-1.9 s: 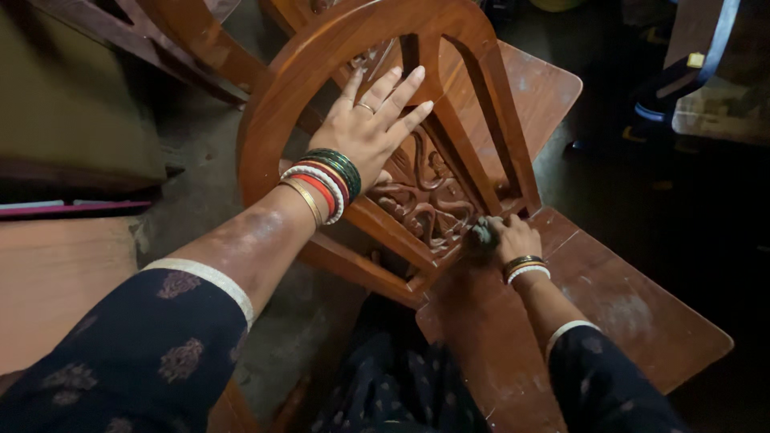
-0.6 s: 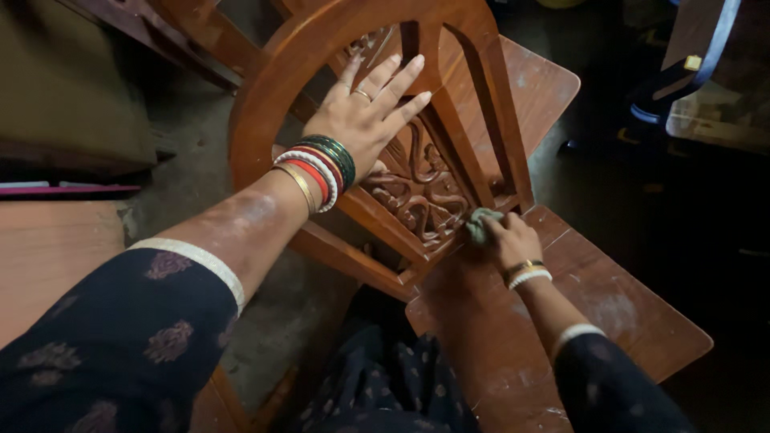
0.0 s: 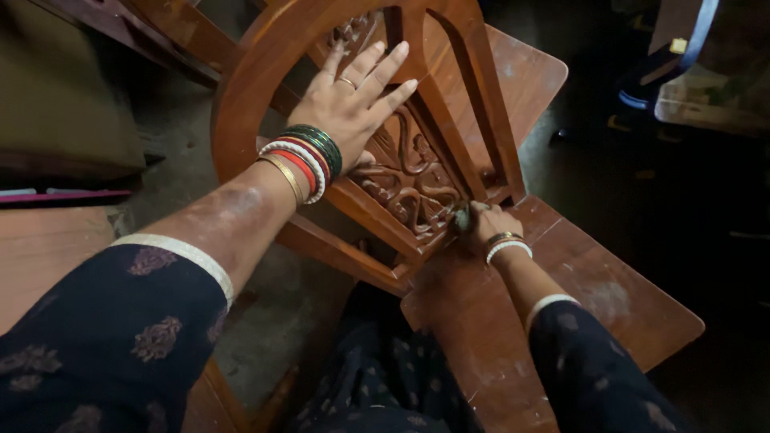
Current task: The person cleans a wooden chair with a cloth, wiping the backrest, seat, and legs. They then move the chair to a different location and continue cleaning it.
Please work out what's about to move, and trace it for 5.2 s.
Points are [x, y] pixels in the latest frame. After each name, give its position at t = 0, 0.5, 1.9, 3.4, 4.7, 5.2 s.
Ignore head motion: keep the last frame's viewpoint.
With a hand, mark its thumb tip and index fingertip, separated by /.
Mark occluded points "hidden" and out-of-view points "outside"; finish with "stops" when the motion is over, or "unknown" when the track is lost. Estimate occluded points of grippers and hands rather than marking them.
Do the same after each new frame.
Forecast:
carved wooden chair: [415, 198] [415, 196] [423, 194] [397, 197] [396, 202] [404, 190]
grey-green cleaning cloth: [462, 219] [473, 226] [509, 218] [480, 137] [494, 141] [513, 224]
left hand: [371, 161]/[414, 78] [378, 141]/[422, 74] [372, 166]/[411, 84] [368, 172]/[404, 89] [363, 153]/[402, 87] [363, 173]/[393, 90]
right hand: [466, 225]/[472, 210] [483, 234]/[477, 211] [525, 231]/[523, 197] [488, 142]/[481, 117] [479, 152]/[509, 122] [510, 227]/[524, 222]

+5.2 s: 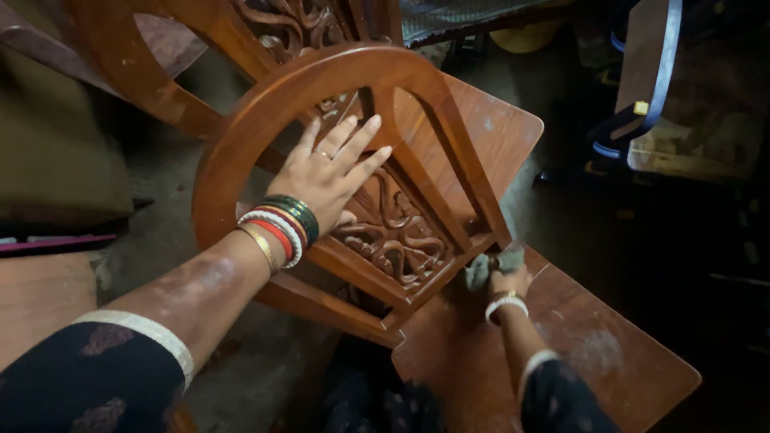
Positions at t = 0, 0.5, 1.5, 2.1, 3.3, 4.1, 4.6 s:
carved wooden chair: [397, 243] [397, 254] outside outside outside [336, 401] outside
grey-green cleaning cloth: [496, 263] [512, 268] [477, 343] outside outside outside outside
left hand: [355, 222]/[387, 146] [355, 204]/[396, 147] outside outside outside/[43, 400] outside outside
right hand: [494, 266]/[506, 261] [511, 276]/[523, 252] [534, 316]/[517, 294] outside/[120, 370] [435, 197]/[425, 222] [279, 117]/[310, 135] [251, 143]/[352, 140]

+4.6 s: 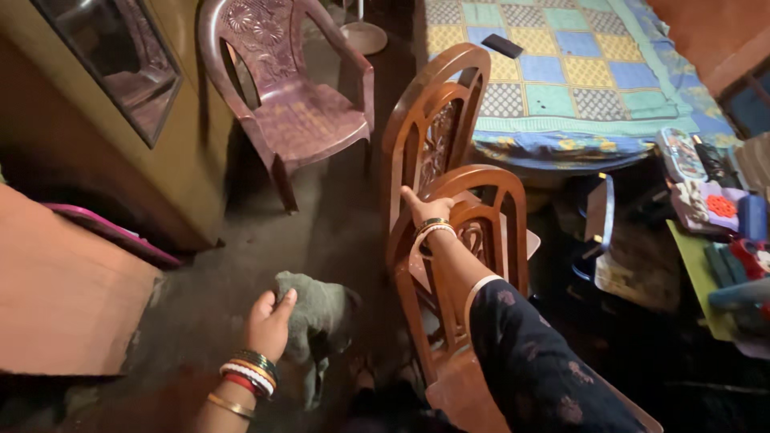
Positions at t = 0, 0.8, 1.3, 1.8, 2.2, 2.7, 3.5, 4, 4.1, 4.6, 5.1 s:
carved wooden chair: [460, 307] [557, 359] [593, 376] [590, 384] outside outside outside outside outside outside outside
grey-green cleaning cloth: [315, 315] [376, 318] [390, 318] [392, 323] [400, 329] [456, 350] [493, 350] [457, 340] [455, 342] [464, 353] [466, 350]
left hand: [293, 291]/[289, 310] [357, 285]/[350, 298] [376, 285]/[377, 286] [378, 289]/[381, 286] [391, 295]/[396, 290] [452, 311]/[454, 307] [487, 314]/[485, 308] [448, 307]/[451, 303] [449, 310]/[450, 307] [462, 318]/[464, 316] [458, 317]/[459, 315]
right hand: [407, 192]/[449, 204] [530, 208]/[555, 221] [634, 224]/[667, 249] [591, 236]/[629, 251] [701, 278]/[690, 284] outside outside [736, 352]/[728, 361] [769, 375]/[751, 373] outside outside

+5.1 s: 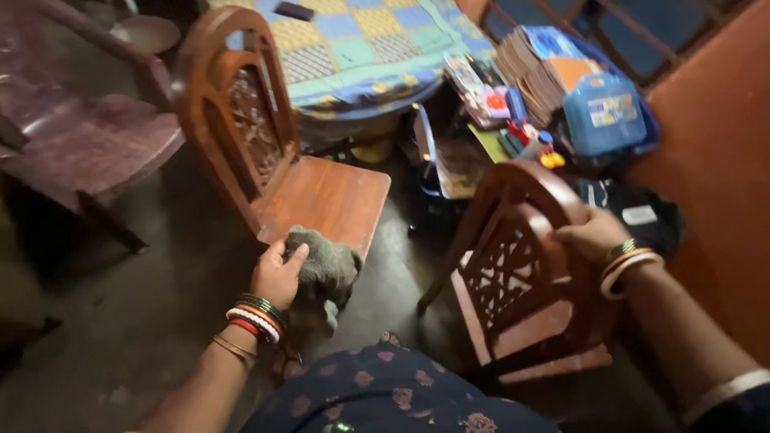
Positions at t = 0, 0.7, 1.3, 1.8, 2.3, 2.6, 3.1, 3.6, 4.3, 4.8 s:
carved wooden chair: [511, 277] [461, 279] [502, 282] [538, 288] [576, 306] [597, 296] [592, 283] [569, 272] [543, 273] [546, 279]
grey-green cleaning cloth: [322, 271] [313, 271] [328, 247] [430, 219] [630, 195] [621, 206] [637, 191] [601, 199] [588, 199] [589, 223]
left hand: [305, 247]/[308, 246] [291, 244]/[292, 239] [320, 218]/[317, 212] [447, 193]/[439, 184] [658, 243]/[659, 234] [668, 264]/[713, 249] [613, 227]/[663, 212] [588, 229]/[622, 202] [592, 220]/[634, 213] [576, 225]/[608, 215]
right hand: [553, 235]/[555, 222] [537, 229]/[528, 219] [619, 199]/[627, 197] [699, 196]/[685, 219] [739, 195]/[706, 218] [754, 199]/[719, 219] outside/[759, 231] [769, 213]/[741, 235] [718, 221]/[712, 257] [601, 243]/[627, 248]

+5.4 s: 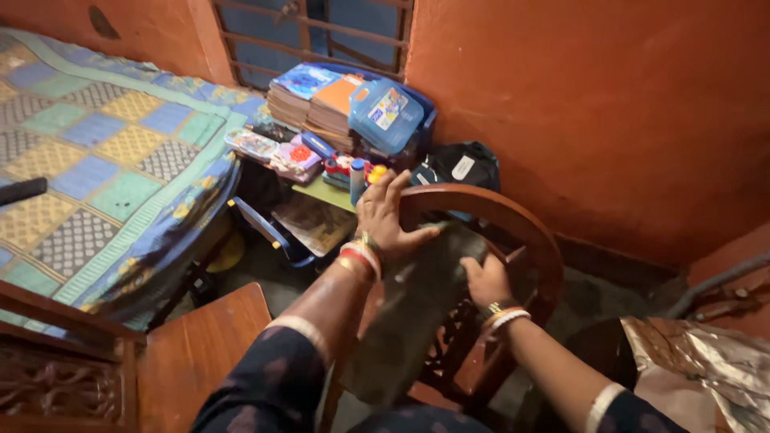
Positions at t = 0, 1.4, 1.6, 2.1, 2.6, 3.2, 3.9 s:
carved wooden chair: [457, 319] [420, 284] [425, 284] [420, 283] [434, 276] [411, 281] [377, 293]
grey-green cleaning cloth: [421, 295] [469, 277] [476, 284] [469, 241] [482, 276] [477, 308] [426, 207]
left hand: [431, 230]/[403, 175] [417, 209]/[403, 173] [418, 210]/[403, 172] [413, 208]/[404, 173] [415, 205]/[406, 173] [398, 205]/[395, 168] [391, 211]/[398, 188]
right hand: [466, 259]/[465, 258] [512, 183]/[513, 171] [534, 195]/[534, 186] [420, 174]/[424, 173] [494, 210]/[521, 171] [542, 240]/[560, 227] [382, 211]/[383, 180]

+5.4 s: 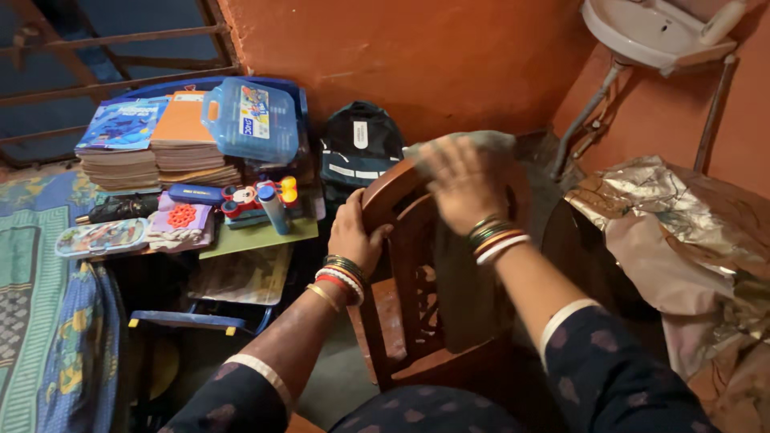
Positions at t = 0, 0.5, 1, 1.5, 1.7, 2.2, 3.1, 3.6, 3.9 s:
carved wooden chair: [431, 289] [444, 281] [451, 280] [454, 276] [456, 276] [458, 278] [436, 312] [434, 300] [436, 293]
grey-green cleaning cloth: [467, 204] [494, 278] [497, 261] [495, 264] [500, 240] [487, 306] [486, 252] [383, 261] [381, 264]
left hand: [388, 226]/[362, 189] [389, 226]/[364, 188] [391, 226]/[366, 188] [392, 229]/[366, 190] [392, 230]/[368, 191] [391, 236]/[367, 197] [399, 237]/[385, 206] [400, 243]/[377, 203] [404, 252]/[379, 219]
right hand: [433, 186]/[427, 147] [513, 233]/[531, 215] [526, 205]/[540, 200] [503, 206]/[543, 183] [500, 213]/[540, 195] [496, 250]/[524, 247] [483, 230]/[489, 215] [415, 161]/[426, 154] [468, 194]/[493, 157]

